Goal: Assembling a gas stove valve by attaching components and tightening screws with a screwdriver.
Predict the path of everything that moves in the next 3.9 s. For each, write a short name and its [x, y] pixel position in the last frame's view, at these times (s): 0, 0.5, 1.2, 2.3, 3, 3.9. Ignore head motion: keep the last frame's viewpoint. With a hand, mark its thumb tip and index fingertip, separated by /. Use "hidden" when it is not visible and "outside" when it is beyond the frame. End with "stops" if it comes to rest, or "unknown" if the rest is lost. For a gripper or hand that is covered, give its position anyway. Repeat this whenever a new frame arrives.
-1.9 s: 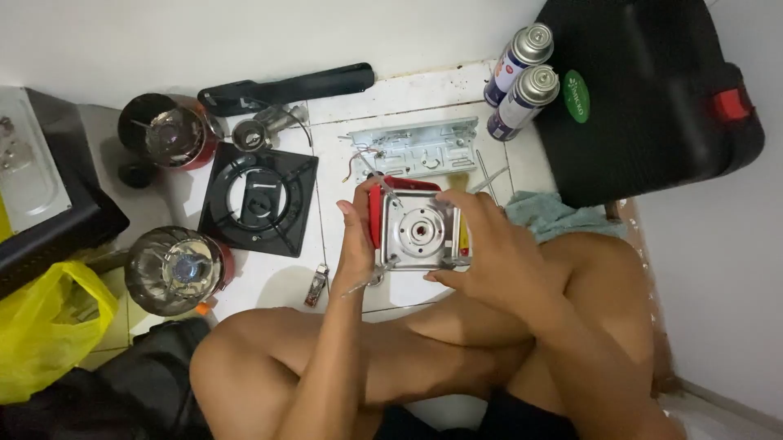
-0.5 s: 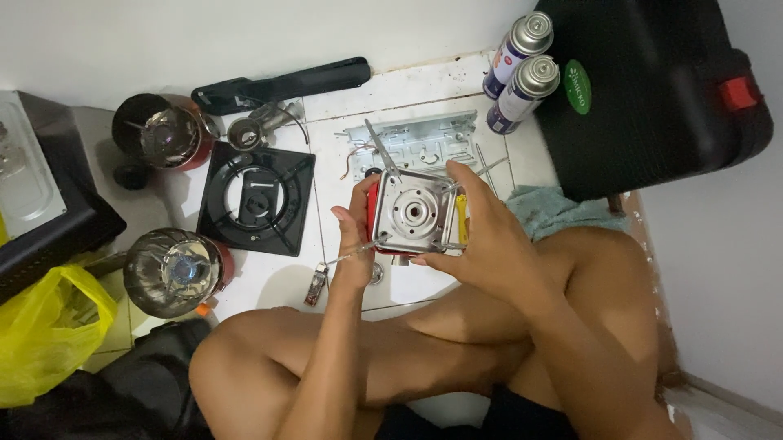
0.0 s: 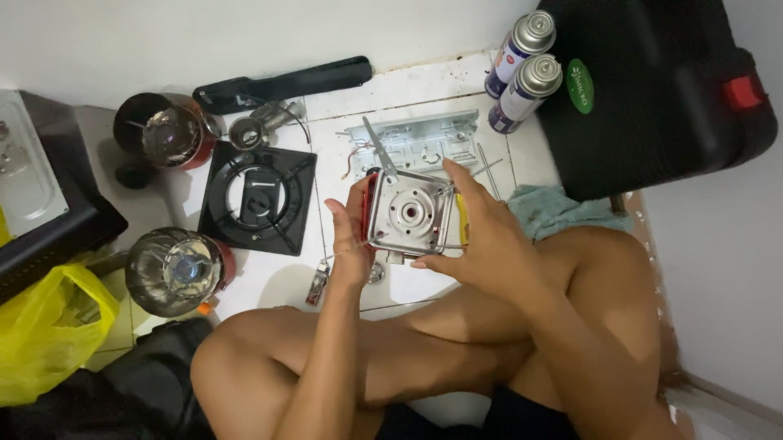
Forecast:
red camping stove with metal top and folding supports: [407, 214] [414, 221] [411, 220] [416, 224] [417, 231] [416, 219]
left hand: [316, 206]/[384, 176] [363, 205]/[390, 181] [378, 206]/[387, 188] [355, 196]/[395, 189] [377, 205]/[399, 193] [413, 258]/[388, 184]
right hand: [421, 264]/[447, 160] [430, 267]/[452, 170] [445, 274]/[470, 183] [428, 272]/[447, 187] [428, 285]/[417, 184] [428, 272]/[409, 169]

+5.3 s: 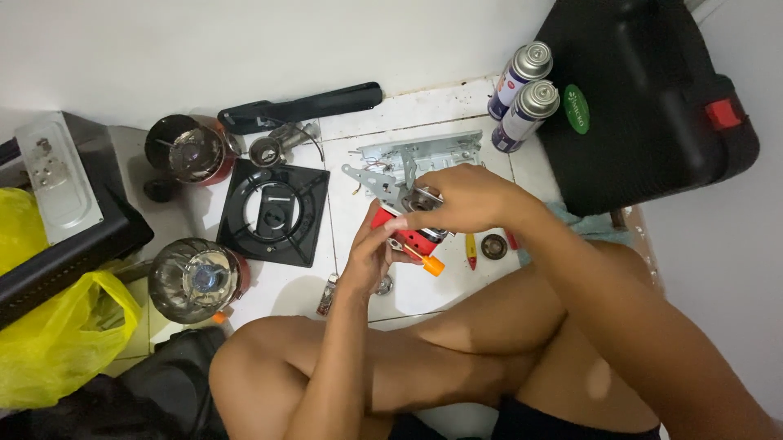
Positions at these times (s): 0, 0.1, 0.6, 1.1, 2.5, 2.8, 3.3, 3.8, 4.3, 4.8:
red camping stove with metal top and folding supports: [410, 221] [410, 221] [407, 216] [410, 217] [421, 218] [430, 223] [420, 241] [425, 232] [421, 225] [416, 238]
left hand: [388, 226]/[392, 203] [387, 227]/[390, 200] [390, 241]/[387, 173] [397, 247]/[389, 180] [439, 252]/[383, 187] [395, 264]/[408, 194] [412, 265]/[414, 210] [404, 241]/[406, 203] [406, 238]/[402, 199] [402, 229]/[393, 204]
right hand: [400, 223]/[425, 198] [400, 225]/[423, 190] [398, 240]/[416, 181] [403, 252]/[417, 179] [440, 247]/[433, 215] [451, 252]/[448, 211] [447, 274]/[437, 220] [440, 256]/[455, 195] [444, 249]/[449, 212] [436, 246]/[444, 210]

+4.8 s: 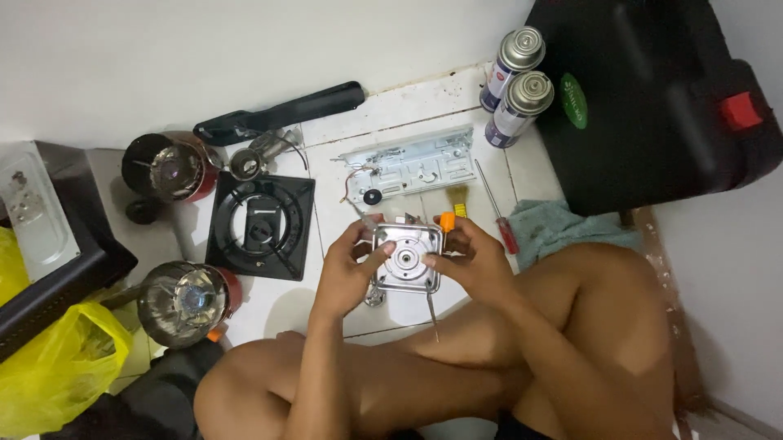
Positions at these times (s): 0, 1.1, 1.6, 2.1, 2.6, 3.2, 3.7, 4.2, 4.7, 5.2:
red camping stove with metal top and folding supports: [406, 257] [417, 232] [397, 246] [394, 255] [408, 254] [409, 265] [410, 273] [355, 287] [364, 273] [355, 257]
left hand: [390, 250]/[381, 221] [407, 244]/[395, 226] [388, 246]/[381, 225] [379, 246]/[375, 222] [363, 247]/[383, 219] [364, 277]/[396, 239] [385, 294]/[407, 253] [334, 326]/[343, 235] [352, 300]/[363, 224] [357, 276]/[337, 220]
right hand: [428, 265]/[437, 222] [430, 249]/[447, 221] [409, 274]/[431, 237] [455, 262]/[447, 235] [466, 257]/[450, 251] [487, 274]/[487, 227] [419, 276]/[404, 249] [506, 273]/[504, 239] [410, 338]/[371, 303] [518, 246]/[512, 235]

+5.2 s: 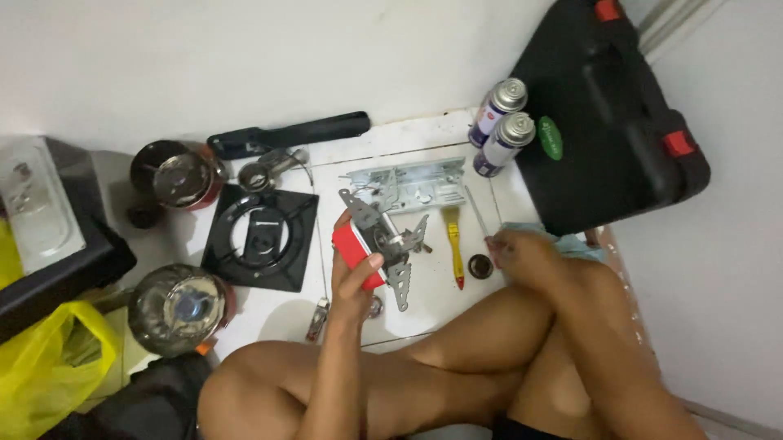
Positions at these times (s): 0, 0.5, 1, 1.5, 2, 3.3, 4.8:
red camping stove with metal top and folding supports: [369, 246] [387, 249] [381, 247] [378, 249] [387, 247] stops
small round dark burner head: [480, 266] [480, 266] [476, 273] [481, 249] [466, 221] [406, 235] [403, 239]
left hand: [374, 260]/[351, 214] [385, 268]/[373, 212] [382, 268]/[368, 203] [375, 273]/[370, 200] [403, 258]/[373, 206] [396, 259]/[378, 205] [395, 260]/[373, 205]
right hand: [500, 249]/[494, 241] [484, 260]/[478, 251] [475, 279]/[471, 252] [482, 248]/[485, 234] [506, 197]/[466, 196] [431, 248]/[400, 215] [415, 259]/[402, 219]

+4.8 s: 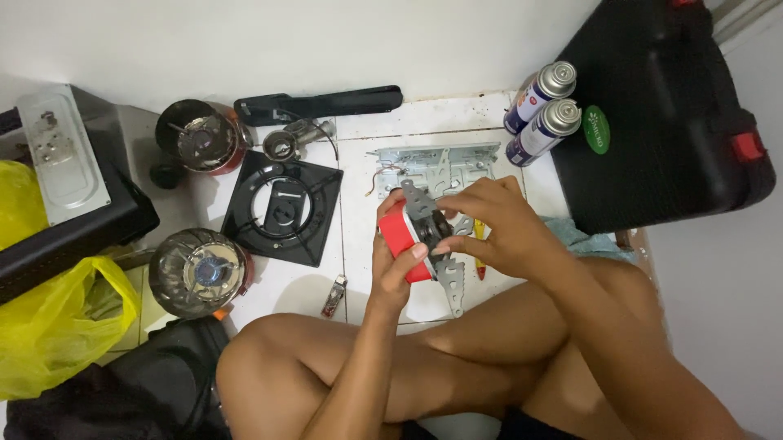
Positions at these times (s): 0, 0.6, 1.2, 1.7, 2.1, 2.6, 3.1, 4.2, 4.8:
small round dark burner head: [440, 226] [448, 235] [448, 233] [449, 232] [443, 229] [454, 239] [450, 233] [445, 238] [433, 237]
left hand: [422, 248]/[400, 188] [415, 249]/[406, 196] [421, 253]/[408, 192] [420, 248]/[409, 192] [416, 244]/[405, 192] [430, 247]/[420, 193] [425, 245]/[415, 194] [412, 243]/[426, 213] [393, 244]/[410, 219]
right hand: [441, 248]/[430, 206] [460, 253]/[440, 218] [448, 258]/[447, 214] [436, 242]/[452, 214] [447, 246]/[440, 211] [448, 231]/[461, 227] [448, 242]/[452, 217] [459, 257]/[436, 225] [447, 256]/[429, 220]

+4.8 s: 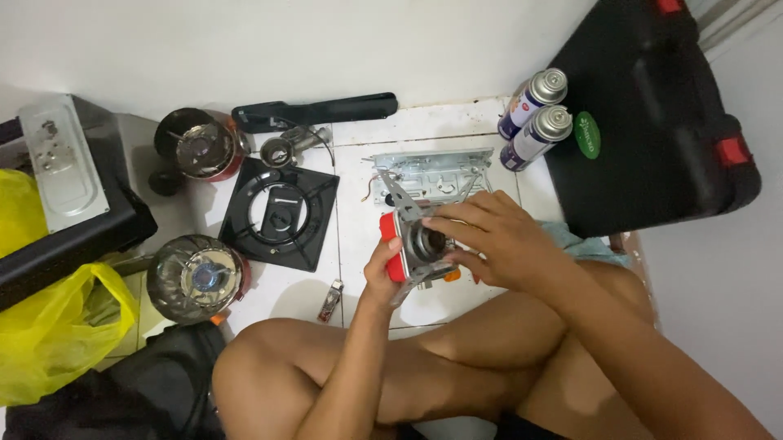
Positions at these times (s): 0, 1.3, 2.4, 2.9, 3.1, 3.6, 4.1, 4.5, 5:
left hand: [394, 247]/[410, 222] [408, 250]/[426, 228] [397, 246]/[415, 225] [402, 247]/[417, 220] [404, 247]/[418, 213] [408, 249]/[415, 205] [400, 246]/[422, 214] [400, 250]/[419, 224] [399, 249]/[414, 214]
right hand: [445, 258]/[426, 223] [434, 266]/[438, 226] [432, 262]/[428, 224] stops

